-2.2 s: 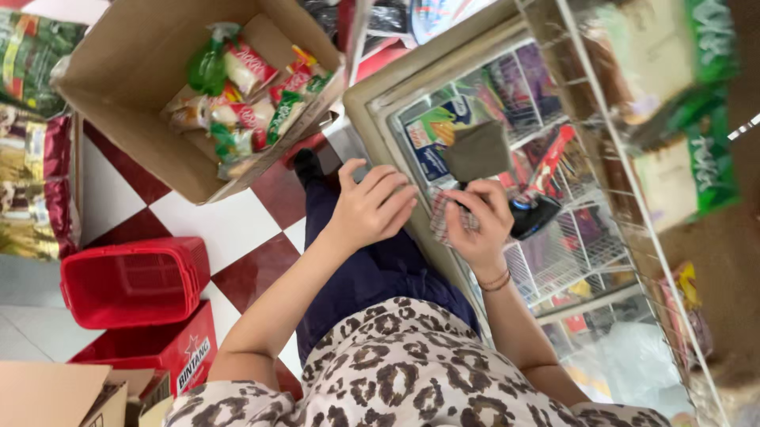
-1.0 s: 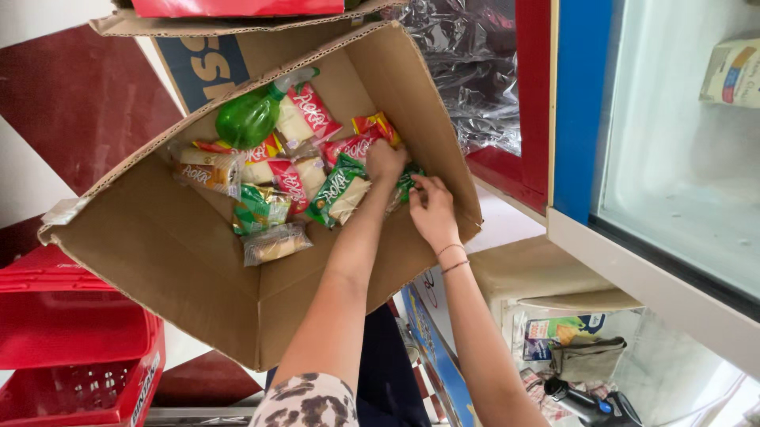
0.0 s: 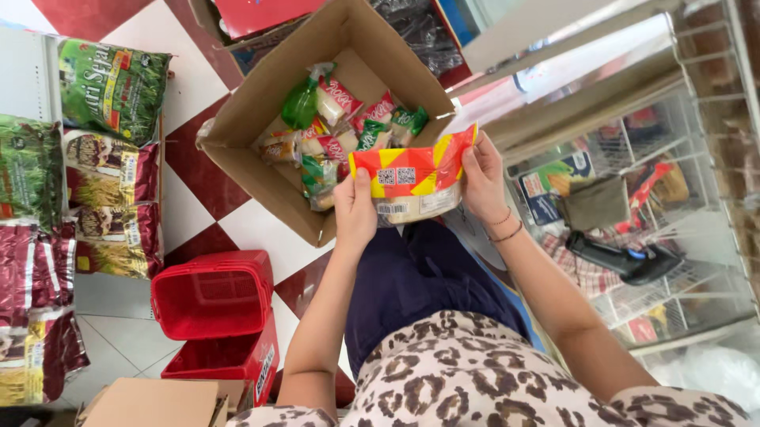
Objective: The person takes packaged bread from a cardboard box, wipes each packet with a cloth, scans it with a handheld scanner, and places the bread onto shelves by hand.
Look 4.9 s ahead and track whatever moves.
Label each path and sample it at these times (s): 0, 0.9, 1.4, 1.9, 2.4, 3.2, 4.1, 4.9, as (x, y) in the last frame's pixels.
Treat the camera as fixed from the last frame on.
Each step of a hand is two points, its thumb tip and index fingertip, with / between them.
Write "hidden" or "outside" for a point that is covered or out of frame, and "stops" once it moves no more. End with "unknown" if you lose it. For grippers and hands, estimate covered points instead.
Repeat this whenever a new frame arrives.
yellow and red Aoka bread packet: (413, 176) (711, 360) (752, 388) outside outside outside outside outside
olive green cloth: (595, 203) (595, 203) (620, 159) (733, 375) outside (705, 420) outside outside
left hand: (360, 169)/(380, 169) (564, 271)/(578, 250) (623, 187)/(641, 147) (669, 391)/(735, 388) (697, 404)/outside (645, 355)/(643, 307) (628, 378)/(696, 399) (737, 395)/outside
right hand: (466, 151)/(454, 142) (679, 324)/(660, 290) (690, 345)/(692, 326) (703, 355)/(693, 316) (750, 390)/(731, 337) outside outside/(748, 337) outside

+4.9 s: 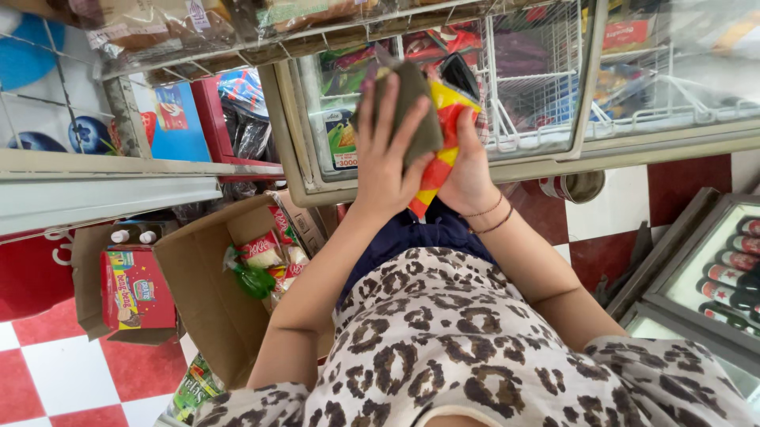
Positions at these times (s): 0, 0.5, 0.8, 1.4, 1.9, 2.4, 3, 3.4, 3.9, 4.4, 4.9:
yellow and red Aoka bread packet: (445, 130) (519, 118) (529, 141) (521, 149) (523, 150) (493, 160) (487, 123) (487, 95) (472, 148) (481, 102) (461, 99)
olive green cloth: (401, 113) (376, 118) (364, 100) (305, 118) stops
red and white checkered cloth: (259, 170) (259, 170) (259, 170) (259, 170) (381, 121) hidden (398, 192) (412, 215) (320, 175) (374, 153) (371, 147)
black handheld barcode scanner: (457, 77) (457, 77) (457, 77) (352, 81) (307, 105) stops
left hand: (433, 144)/(425, 98) (385, 141)/(399, 107) (409, 123)/(400, 88) (366, 118)/(346, 84) (413, 151)/(425, 110) (473, 137)/(442, 82) (418, 170)/(416, 147) (466, 221)/(470, 192) (460, 153)/(429, 97) (410, 182)/(398, 143) (363, 121)/(334, 97)
right hand: (471, 103)/(418, 85) (597, 96)/(560, 70) (601, 129)/(568, 99) (588, 131)/(554, 108) (589, 132)/(559, 106) (519, 139)/(472, 118) (560, 115)/(521, 91) (559, 99)/(491, 89) (494, 135)/(448, 111) (582, 91)/(518, 68) (502, 110)/(482, 87)

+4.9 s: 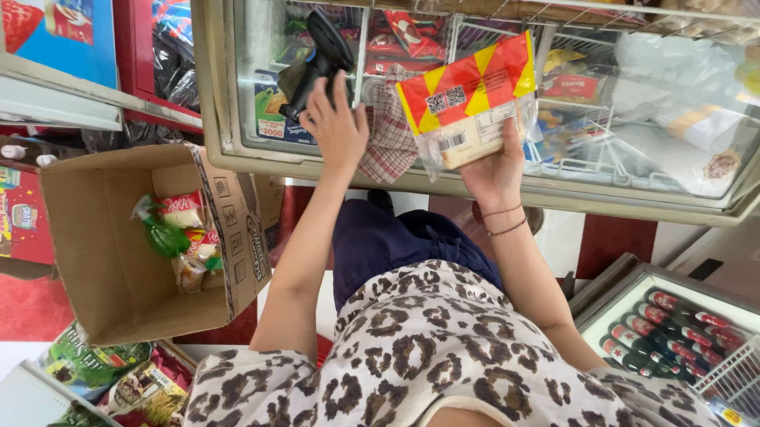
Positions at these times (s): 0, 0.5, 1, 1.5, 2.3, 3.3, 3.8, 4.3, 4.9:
yellow and red Aoka bread packet: (469, 104) (476, 94) (482, 91) (484, 93) (532, 141) (424, 83) (421, 36) (475, 11) outside
black handheld barcode scanner: (319, 62) (334, 68) (411, 161) (404, 166) (413, 107) (404, 116) stops
left hand: (362, 106)/(339, 74) (343, 100)/(315, 67) (408, 195)/(417, 186) (417, 195)/(414, 189) (420, 129)/(399, 95) (390, 137)/(380, 100) (375, 108)/(368, 54) (393, 98)/(394, 31) outside
right hand: (506, 122)/(490, 97) (475, 129)/(466, 105) (475, 129)/(468, 104) (480, 130)/(475, 104) (510, 154)/(468, 146) (460, 137)/(455, 119) (451, 114)/(454, 81) (498, 105)/(527, 56) outside

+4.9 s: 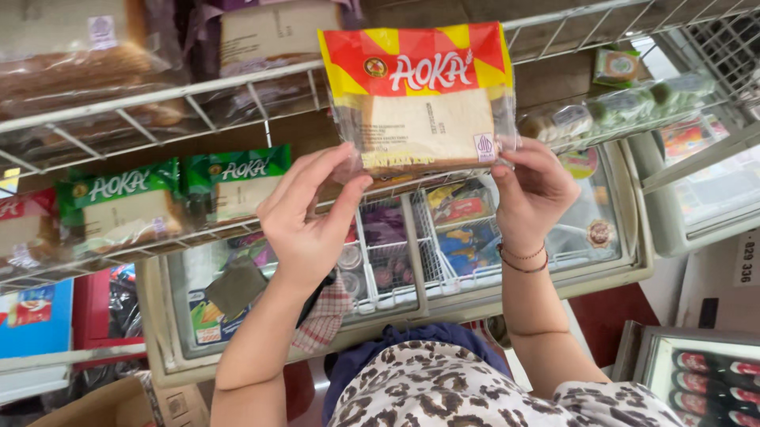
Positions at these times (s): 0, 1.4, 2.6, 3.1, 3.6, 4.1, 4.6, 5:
yellow and red Aoka bread packet: (422, 101) outside hidden hidden hidden hidden hidden hidden
green Aoka bread packet: hidden hidden hidden outside (282, 419) outside outside outside
left hand: (364, 180)/(339, 136) outside (304, 362)/(291, 356) outside (305, 424)/outside outside outside outside
right hand: (492, 165)/(509, 151) outside (298, 314)/(294, 315) (237, 417)/(226, 416) (265, 409)/(264, 402) (270, 409)/(269, 398) (177, 413)/(193, 418) (161, 410)/(189, 396)

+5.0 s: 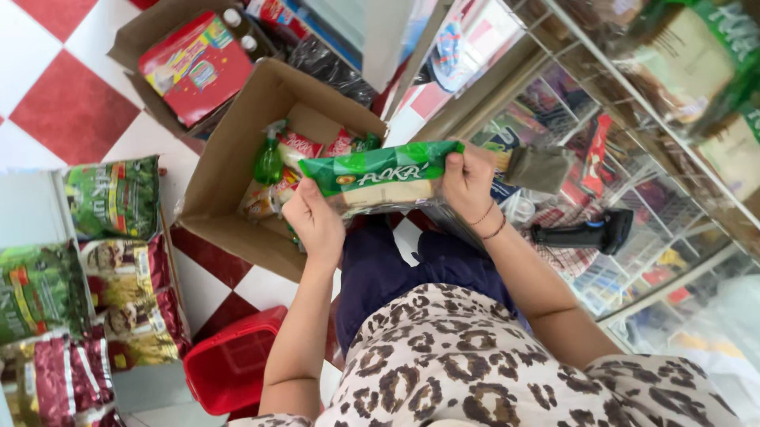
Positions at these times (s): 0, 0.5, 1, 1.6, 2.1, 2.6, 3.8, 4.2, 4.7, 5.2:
green Aoka bread packet: (382, 179) (482, 179) (686, 181) outside outside outside hidden hidden hidden hidden
pink-red Aoka bread packet: (341, 144) (341, 144) (341, 144) (341, 144) (341, 144) (341, 144) (355, 194) (364, 199) (345, 194) (335, 193)
left hand: (306, 179)/(328, 190) (424, 141)/(416, 167) (601, 199)/(634, 120) (708, 174)/(758, 133) (706, 155)/(730, 132) (506, 200)/(511, 170) (359, 211)/(347, 210) (363, 209)/(349, 211) (349, 207)/(340, 209) (330, 206)/(318, 195)
right hand: (451, 150)/(448, 158) (567, 170)/(539, 171) (675, 232)/(732, 194) (740, 210)/outside (752, 204)/outside (533, 186)/(541, 178) (361, 188)/(362, 181) (368, 192)/(375, 183) (350, 183)/(352, 172) (344, 172)/(349, 141)

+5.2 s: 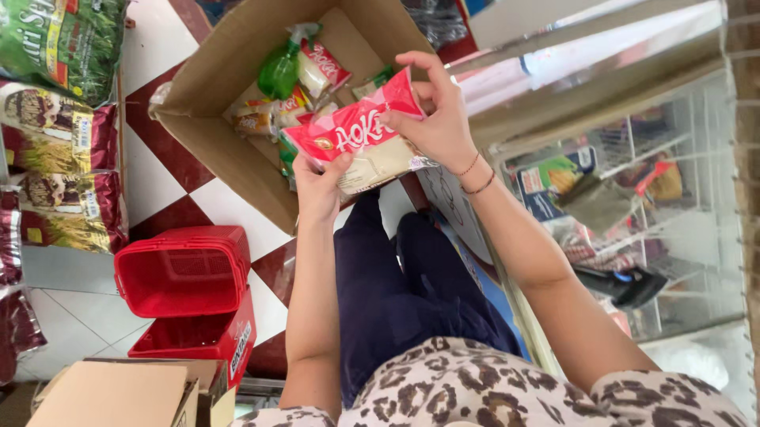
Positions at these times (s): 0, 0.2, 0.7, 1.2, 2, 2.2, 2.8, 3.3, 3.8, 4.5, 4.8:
pink-red Aoka bread packet: (362, 140) (408, 184) (648, 299) (743, 366) outside outside outside (709, 369) (694, 372) outside outside
olive green cloth: (597, 202) (597, 202) (597, 202) (670, 151) (672, 341) (697, 312) (542, 240) (585, 329) (648, 328) (571, 293) (586, 178)
left hand: (351, 155)/(335, 132) (375, 193)/(365, 162) (515, 214)/(542, 199) (636, 183)/(701, 177) (674, 398)/(753, 422) (698, 370)/(759, 362) (572, 260)/(574, 226) (571, 360)/(643, 394) (658, 402)/(724, 413) (579, 331)/(621, 358) (573, 211)/(624, 202)
right hand: (387, 119)/(403, 66) (516, 162)/(477, 90) (692, 268)/(675, 229) (754, 353)/(742, 303) outside outside outside (708, 314)/(687, 286) (615, 310)/(619, 273) outside outside

